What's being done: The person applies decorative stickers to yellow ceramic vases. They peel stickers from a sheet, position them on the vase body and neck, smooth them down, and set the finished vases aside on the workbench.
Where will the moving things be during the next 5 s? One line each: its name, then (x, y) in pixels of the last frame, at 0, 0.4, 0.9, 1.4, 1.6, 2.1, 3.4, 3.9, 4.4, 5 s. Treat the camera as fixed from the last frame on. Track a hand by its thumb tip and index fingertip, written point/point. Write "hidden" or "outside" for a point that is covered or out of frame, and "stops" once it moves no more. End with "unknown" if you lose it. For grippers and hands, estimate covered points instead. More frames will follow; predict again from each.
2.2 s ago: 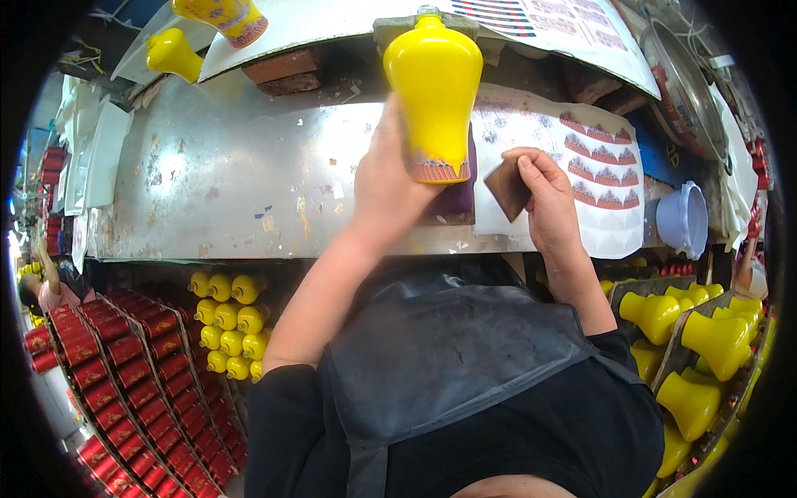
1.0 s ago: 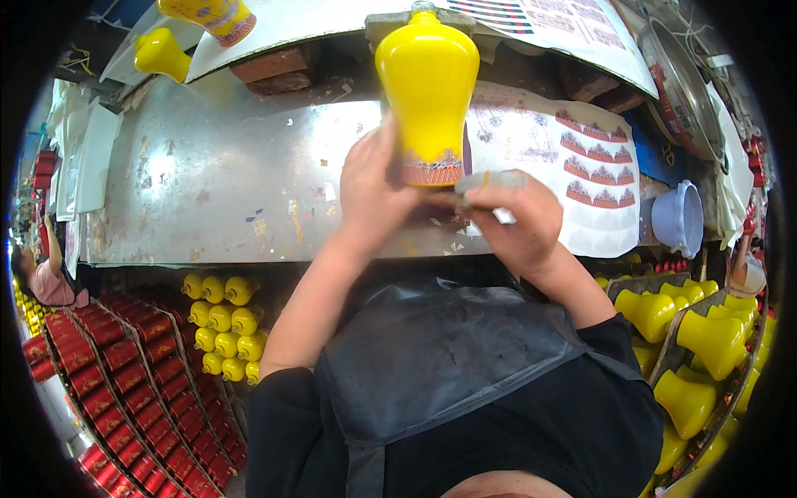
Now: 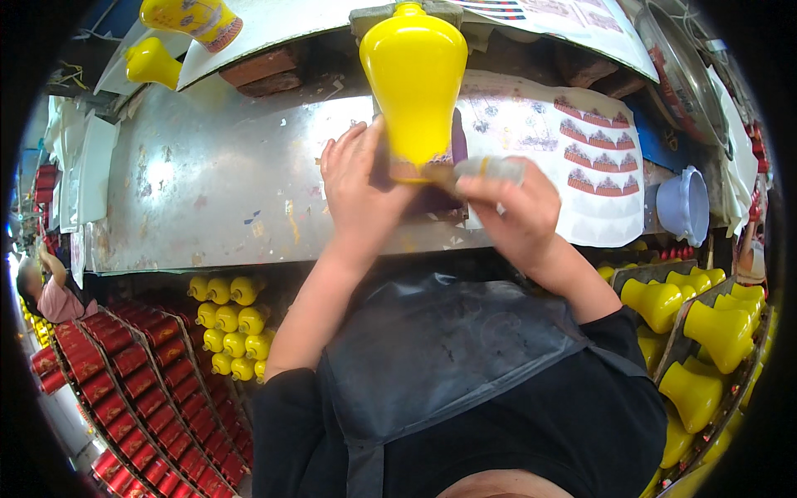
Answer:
yellow ceramic vase: (415, 91) (417, 92) (416, 89) (417, 80) (413, 82) (416, 89) (415, 91) (425, 80) (426, 51) (426, 51)
brown flat scraper: (445, 179) (440, 198) (448, 136) (435, 125) (446, 123) (519, 121) (563, 91) (559, 94) (610, 181) (560, 258)
calligraphy label sticker: hidden hidden hidden hidden hidden hidden (540, 22) (554, 28) (557, 51) (514, 118)
left hand: (415, 171)/(384, 121) (412, 171)/(377, 111) (417, 173)/(373, 108) (411, 143)/(358, 96) (397, 135)/(357, 97) (387, 137)/(365, 100) (446, 196)/(369, 120) (430, 178)/(357, 112) (526, 88)/(520, 38) (484, 150)/(497, 131)
right hand: (472, 186)/(466, 175) (471, 195)/(466, 181) (467, 151)/(464, 116) (453, 149)/(455, 118) (459, 144)/(470, 115) (531, 116)/(528, 100) (561, 37)/(544, 23) (546, 44)/(545, 35) (606, 42)/(530, 43) (516, 164)/(513, 72)

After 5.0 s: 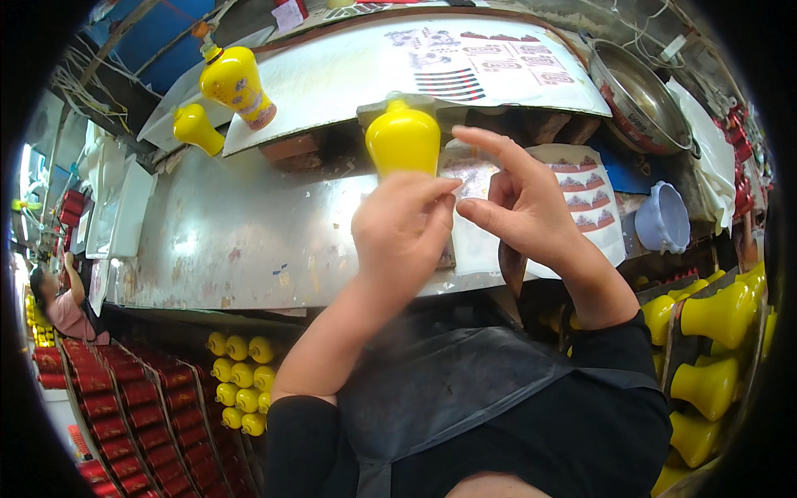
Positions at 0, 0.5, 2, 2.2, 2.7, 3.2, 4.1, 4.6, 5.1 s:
brown flat scraper: (512, 265) (481, 206) (460, 188) (459, 191) (459, 190) (466, 234) (461, 249) stops
calligraphy label sticker: (461, 172) (421, 176) (411, 154) (411, 155) (409, 154) (414, 162) stops
left hand: (445, 197)/(449, 182) (406, 198)/(391, 163) (419, 177)/(382, 127) (421, 172)/(395, 125) (420, 178)/(388, 123) (396, 195)/(366, 156) (404, 197)/(367, 152) stops
right hand: (466, 202)/(458, 141) (429, 144)/(432, 146) (425, 146)/(410, 120) (422, 156)/(408, 124) (420, 158)/(407, 119) (433, 190)/(442, 135) (428, 194)/(443, 143) (429, 200)/(444, 142) (427, 187)/(444, 140)

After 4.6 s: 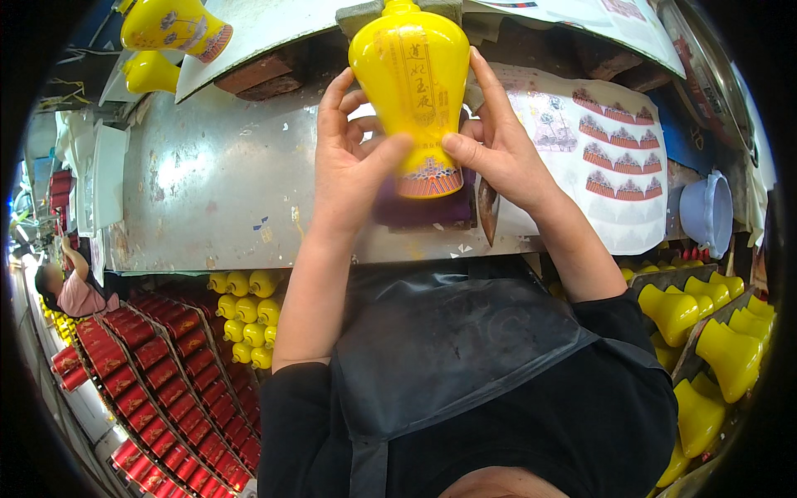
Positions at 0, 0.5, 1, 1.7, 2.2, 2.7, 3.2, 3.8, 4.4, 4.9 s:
brown flat scraper: (487, 212) (481, 208) (496, 194) (481, 136) (489, 132) (512, 154) (487, 194) (495, 179) (484, 159) (484, 156)
left hand: (412, 141)/(354, 71) (410, 133)/(353, 74) (394, 121)/(340, 67) (436, 126)/(346, 56) (433, 128)/(345, 59) (403, 117)/(339, 62) (411, 127)/(348, 70) (403, 118)/(346, 53) (428, 95)/(384, 32) (431, 97)/(390, 30)
right hand: (447, 141)/(471, 58) (445, 123)/(470, 55) (462, 99)/(468, 50) (418, 49)/(454, 29) (437, 47)/(431, 18) (471, 66)/(466, 29) (444, 127)/(468, 53) (452, 117)/(467, 38) (439, 92)/(427, 37) (430, 91)/(425, 28)

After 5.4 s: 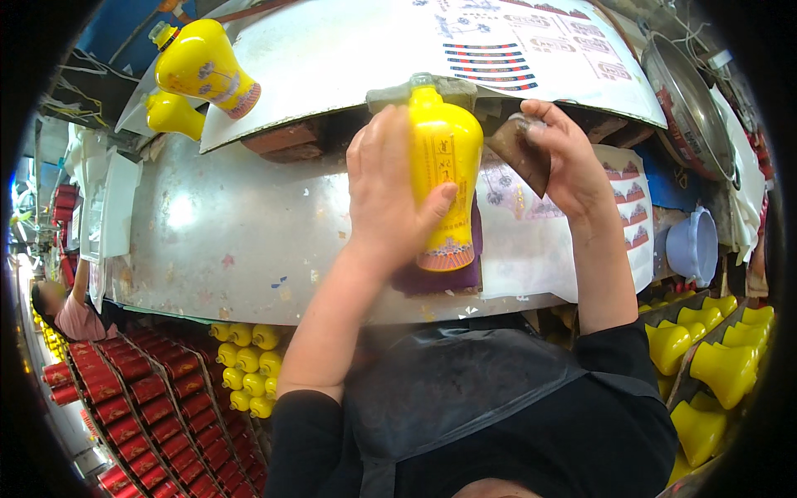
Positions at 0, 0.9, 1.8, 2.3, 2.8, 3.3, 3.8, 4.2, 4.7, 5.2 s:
brown flat scraper: (522, 153) (487, 235) (500, 260) (451, 180) (479, 201) (469, 216) (425, 243) (405, 250) (417, 236) (458, 228)
calligraphy label sticker: (445, 169) (440, 164) (436, 162) (431, 156) (431, 163) (435, 161) (450, 158) (461, 158) (451, 163) (440, 168)
left hand: (454, 187)/(399, 112) (417, 211)/(381, 162) (425, 211)/(377, 158) (444, 202)/(373, 143) (413, 203)/(375, 158) (420, 211)/(383, 159) (394, 200)/(396, 166) (385, 199)/(395, 167) (375, 192)/(391, 165) (399, 146)/(383, 118)
right hand: (533, 123)/(521, 105) (487, 250)/(483, 236) (466, 207)/(462, 170) (488, 188)/(482, 186) (493, 220)/(497, 213) (481, 234)/(487, 224) (453, 274)/(427, 257) (435, 280)/(403, 263) (456, 232)/(426, 233) (473, 225)/(467, 211)

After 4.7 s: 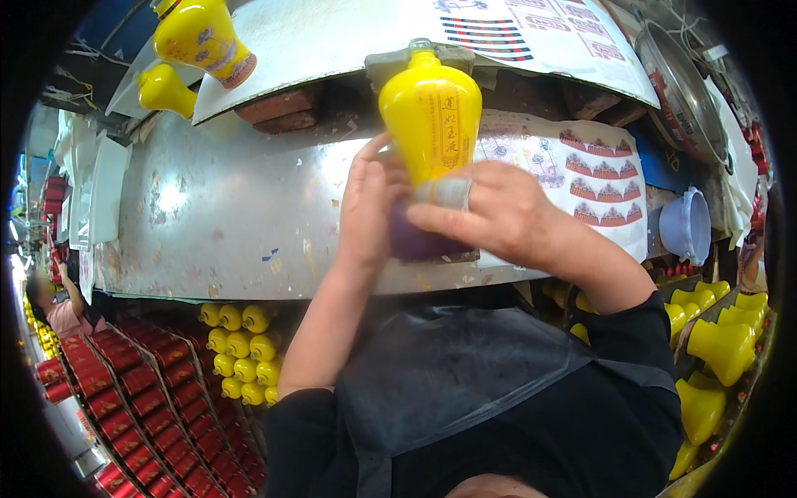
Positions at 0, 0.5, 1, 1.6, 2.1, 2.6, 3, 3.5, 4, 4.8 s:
brown flat scraper: (416, 195) (456, 190) (485, 106) (476, 58) (434, 50) (423, 56) (435, 60) (460, 73) (466, 90) (446, 130)
left hand: (372, 155)/(388, 131) (398, 107)/(380, 85) (424, 127)/(376, 92) (416, 94)/(407, 75) (420, 107)/(394, 72) (423, 117)/(384, 71) (431, 105)/(386, 65) (402, 83)/(401, 67) (398, 103)/(396, 73) (408, 100)/(396, 76)
right hand: (455, 193)/(426, 190) (471, 189)/(466, 172) (480, 114)/(489, 85) (467, 51)/(461, 29) (430, 41)/(416, 17) (422, 45)/(413, 26) (433, 49)/(432, 27) (461, 57)/(459, 35) (470, 79)/(473, 54) (471, 148)/(471, 137)

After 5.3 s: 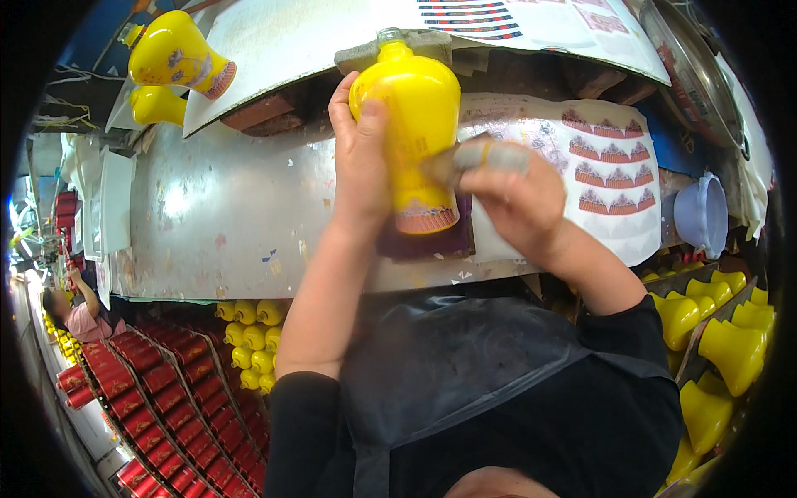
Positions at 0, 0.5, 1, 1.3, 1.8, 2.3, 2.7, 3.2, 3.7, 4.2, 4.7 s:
yellow ceramic vase: (412, 134) (414, 133) (418, 136) (419, 135) (419, 133) (420, 134) (412, 129) (398, 128) stops
brown flat scraper: (446, 164) (442, 176) (414, 68) (399, 65) (391, 64) (462, 71) (427, 211) (421, 216) (552, 246) hidden hidden
calligraphy label sticker: (411, 127) (426, 126) (428, 133) (429, 128) (433, 126) (435, 122) (433, 120) hidden hidden hidden hidden
purple floral sticker: (540, 141) (540, 141) (540, 141) (540, 141) (540, 141) (540, 141) (540, 141) (540, 141) (539, 153) (543, 177) (545, 193)
left hand: (357, 95)/(368, 72) (373, 95)/(363, 73) (409, 123)/(347, 77) (425, 134)/(347, 80) (424, 151)/(345, 100) (425, 213)/(392, 147) (422, 212)/(411, 167) (410, 209)/(397, 176) (418, 215)/(371, 162) (417, 212)/(371, 162) (420, 209)/(373, 157)
right hand: (472, 178)/(469, 174) (457, 189)/(464, 178) (427, 57)/(419, 28) (395, 40)/(387, 26) (380, 40)/(376, 25) (465, 55)/(464, 33) (454, 214)/(458, 213) (451, 235)/(442, 228) (552, 198)/(548, 187) (553, 245)/(548, 206) (554, 259)/(544, 218)

